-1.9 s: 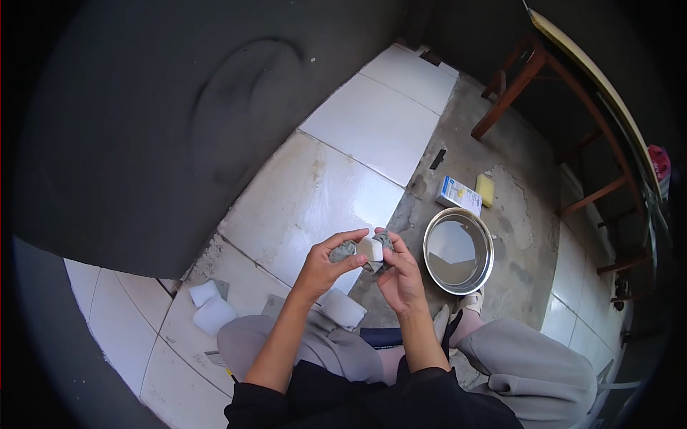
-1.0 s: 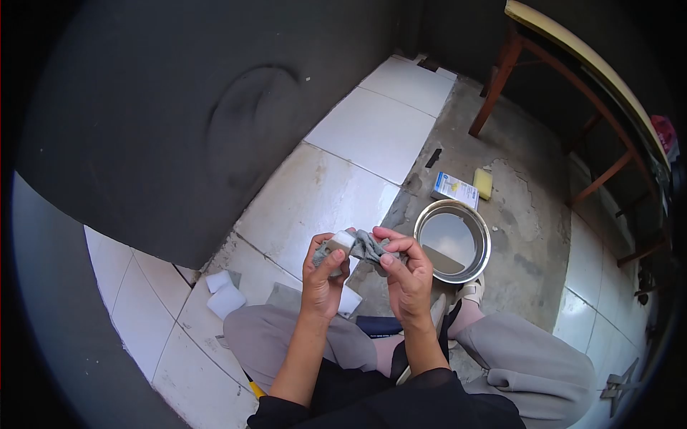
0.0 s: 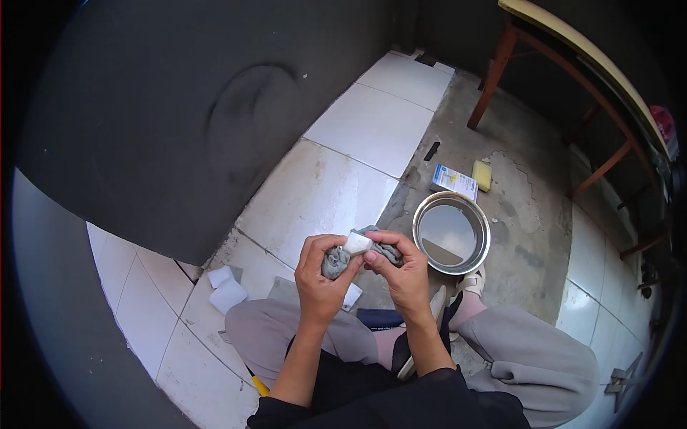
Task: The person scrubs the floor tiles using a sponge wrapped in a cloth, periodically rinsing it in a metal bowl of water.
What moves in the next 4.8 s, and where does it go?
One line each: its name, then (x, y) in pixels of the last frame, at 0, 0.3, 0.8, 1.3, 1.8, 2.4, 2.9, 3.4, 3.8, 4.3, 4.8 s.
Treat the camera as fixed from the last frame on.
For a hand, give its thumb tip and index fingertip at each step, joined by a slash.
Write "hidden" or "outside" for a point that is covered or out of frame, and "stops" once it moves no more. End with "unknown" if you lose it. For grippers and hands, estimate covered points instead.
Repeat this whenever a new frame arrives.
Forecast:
white sponge wrapped in grey cloth: (366, 245) (375, 249) (370, 239) (366, 243) (372, 242) (383, 240) (437, 225) (448, 230) (448, 224) (446, 221) (370, 188)
crumpled grey cloth wad: (335, 262) (334, 261) (332, 259) (340, 259) (344, 252) (358, 251) (332, 235) (287, 228) (284, 226) (278, 224) (259, 197)
left hand: (357, 258)/(343, 242) (364, 260)/(346, 243) (359, 253)/(341, 240) (357, 254)/(345, 240) (361, 250)/(352, 234) (369, 253)/(367, 228) (349, 239)/(345, 210) (302, 228)/(297, 213) (298, 225)/(293, 211) (292, 222)/(288, 210) (269, 190)/(268, 185)
right hand: (364, 257)/(369, 237) (368, 254)/(387, 233) (387, 245)/(390, 217) (371, 253)/(369, 235) (374, 260)/(375, 229) (378, 247)/(387, 223) (434, 223)/(438, 214) (448, 234)/(451, 221) (444, 230)/(449, 219) (444, 225)/(445, 211) (367, 184)/(367, 180)

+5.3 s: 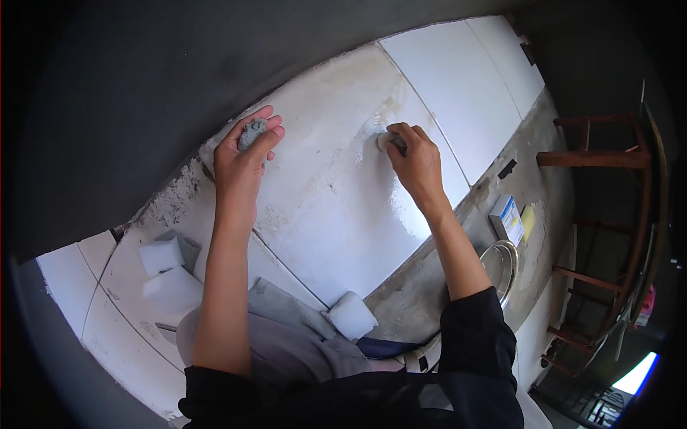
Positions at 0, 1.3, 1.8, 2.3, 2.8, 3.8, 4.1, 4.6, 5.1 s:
white sponge wrapped in grey cloth: (390, 142) (356, 164) (385, 137) (407, 120) (401, 116) (363, 149) (402, 113) (373, 130) (349, 148)
left hand: (279, 128)/(272, 111) (271, 134)/(265, 121) stops
right hand: (390, 145)/(392, 129) (353, 166)/(360, 154) (378, 135)/(389, 128) (401, 120)/(412, 117) (396, 113)/(408, 111) (359, 150)/(368, 146) (395, 113)/(403, 112) (371, 132)/(379, 130) (343, 154)/(349, 149)

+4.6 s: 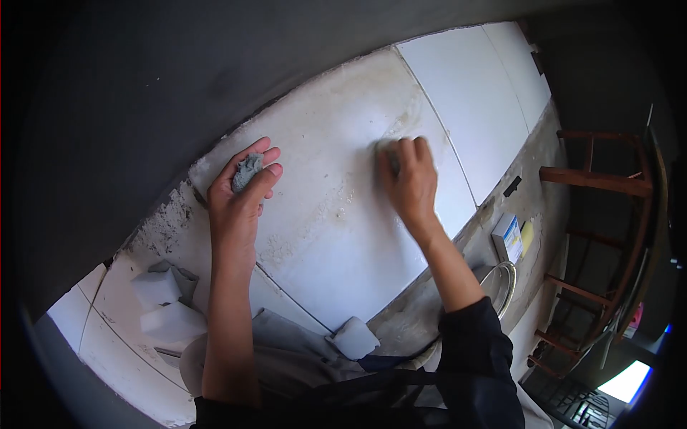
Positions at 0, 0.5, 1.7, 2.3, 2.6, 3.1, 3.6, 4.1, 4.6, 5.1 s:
white sponge wrapped in grey cloth: (389, 153) (362, 175) (384, 145) (423, 114) (400, 129) (408, 121) (430, 105) (390, 152) (389, 149) (430, 113)
right hand: (385, 154)/(396, 154) (355, 181)/(363, 178) (380, 145)/(389, 146) (418, 110)/(427, 110) (395, 131)/(403, 128) (404, 118)/(412, 119) (425, 103)/(432, 103) (387, 154)/(393, 151) (390, 146)/(397, 143) (425, 113)/(432, 111)

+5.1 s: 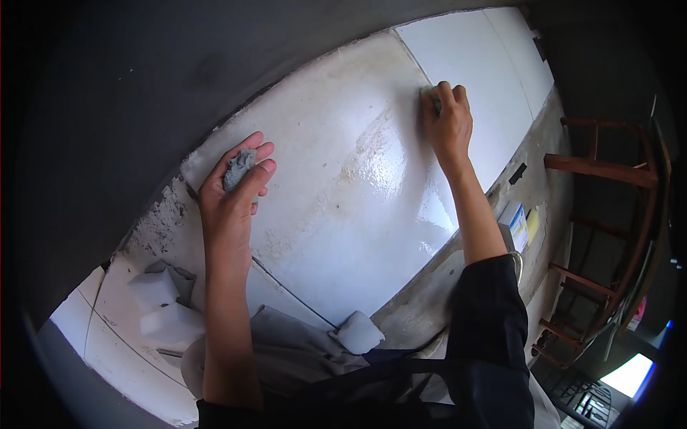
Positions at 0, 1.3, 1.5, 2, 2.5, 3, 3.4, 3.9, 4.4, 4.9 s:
white sponge wrapped in grey cloth: (433, 98) (410, 118) (433, 96) (426, 101) (381, 152) (378, 154) (358, 182) (329, 255) (334, 265) (334, 215)
crumpled grey cloth wad: (238, 168) (240, 167) (240, 170) (236, 168) (240, 169) (234, 170) (230, 169) (230, 167) (231, 167) (225, 171)
left hand: (270, 158)/(259, 138) (276, 151)/(262, 165) (275, 155)/(260, 169) (271, 152)/(260, 167) (273, 155)/(262, 166) (270, 155)/(257, 166) (264, 154)/(252, 164) stops
right hand: (427, 97)/(435, 95) (404, 116)/(413, 115) (428, 94)/(435, 92) (422, 98)/(430, 96) (376, 159)/(383, 157) (373, 160)/(379, 159) (353, 189)/(355, 182) (325, 265)/(321, 255) (328, 272)/(327, 265) (330, 221)/(331, 212)

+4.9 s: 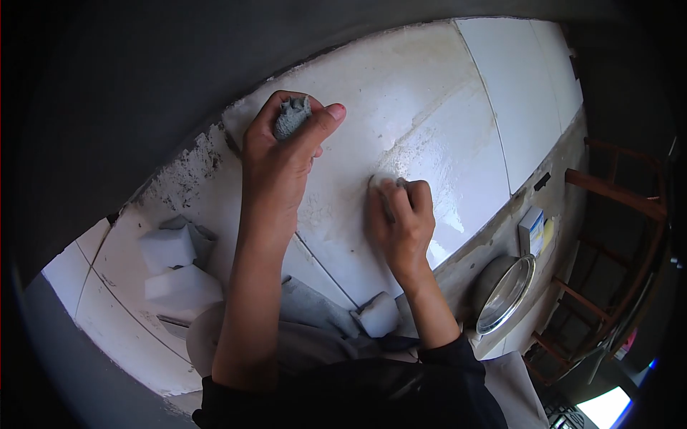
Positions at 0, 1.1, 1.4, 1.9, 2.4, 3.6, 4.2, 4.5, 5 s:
white sponge wrapped in grey cloth: (385, 188) (344, 236) (347, 265) (338, 263) (316, 242) (312, 243) (322, 248) (364, 203) (328, 229)
crumpled grey cloth wad: (292, 118) (295, 114) (291, 111) (296, 113) (293, 112) (288, 110) (293, 111) (277, 111) (292, 111)
right hand: (379, 194)/(383, 184) (338, 250)/(334, 233) (342, 273)/(337, 256) (333, 275)/(325, 261) (317, 265)/(308, 249) (310, 262)/(300, 246) (330, 251)/(323, 241) (357, 212)/(359, 208) (340, 233)/(332, 224)

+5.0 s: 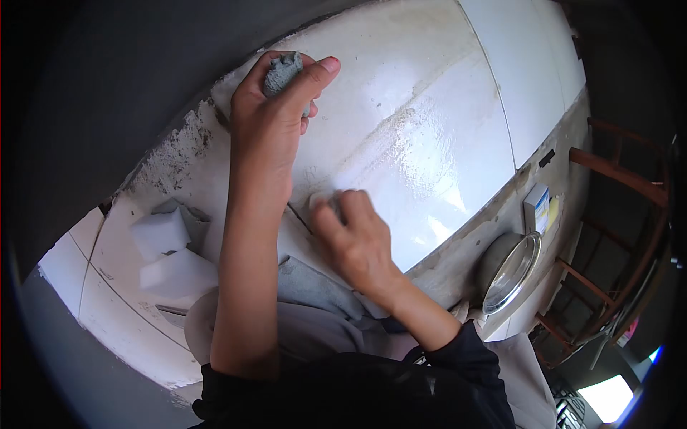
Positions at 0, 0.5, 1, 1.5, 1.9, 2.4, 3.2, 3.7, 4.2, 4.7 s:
white sponge wrapped in grey cloth: (326, 204) (337, 195) (414, 121) (469, 84) (472, 77) (482, 67) (432, 119) (390, 161) (340, 227) (362, 176)
left hand: (335, 61)/(316, 72) (336, 68)/(319, 77) (335, 68)/(317, 81) (336, 70)/(318, 82) (337, 73)/(316, 86) (336, 71)/(316, 81) (337, 66)/(318, 78) (335, 61)/(314, 75) stops
right hand: (340, 208)/(330, 198) (345, 201)/(340, 190) (413, 134)/(419, 128) (456, 91)/(464, 86) (465, 76)/(473, 75) (473, 66)/(481, 63) (423, 132)/(431, 128) (385, 175)/(388, 169) (343, 237)/(336, 223) (362, 186)/(361, 176)

